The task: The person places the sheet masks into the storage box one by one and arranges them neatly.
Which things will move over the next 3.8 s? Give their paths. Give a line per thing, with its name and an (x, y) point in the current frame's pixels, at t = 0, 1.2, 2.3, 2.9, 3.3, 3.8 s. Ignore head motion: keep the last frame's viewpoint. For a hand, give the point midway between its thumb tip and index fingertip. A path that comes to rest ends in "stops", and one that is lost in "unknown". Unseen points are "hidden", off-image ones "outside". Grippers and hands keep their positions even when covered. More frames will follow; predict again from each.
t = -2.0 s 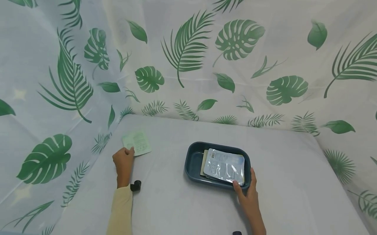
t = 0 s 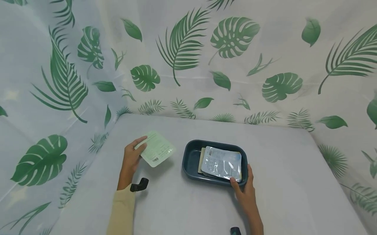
light green sheet mask packet: (155, 148) (221, 163) stops
left hand: (155, 140) (217, 164) (217, 168) (217, 166) (217, 163) (200, 178)

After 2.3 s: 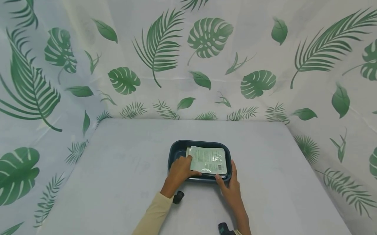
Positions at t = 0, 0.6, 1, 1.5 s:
left hand: (203, 166) (203, 164) (202, 162) (187, 178)

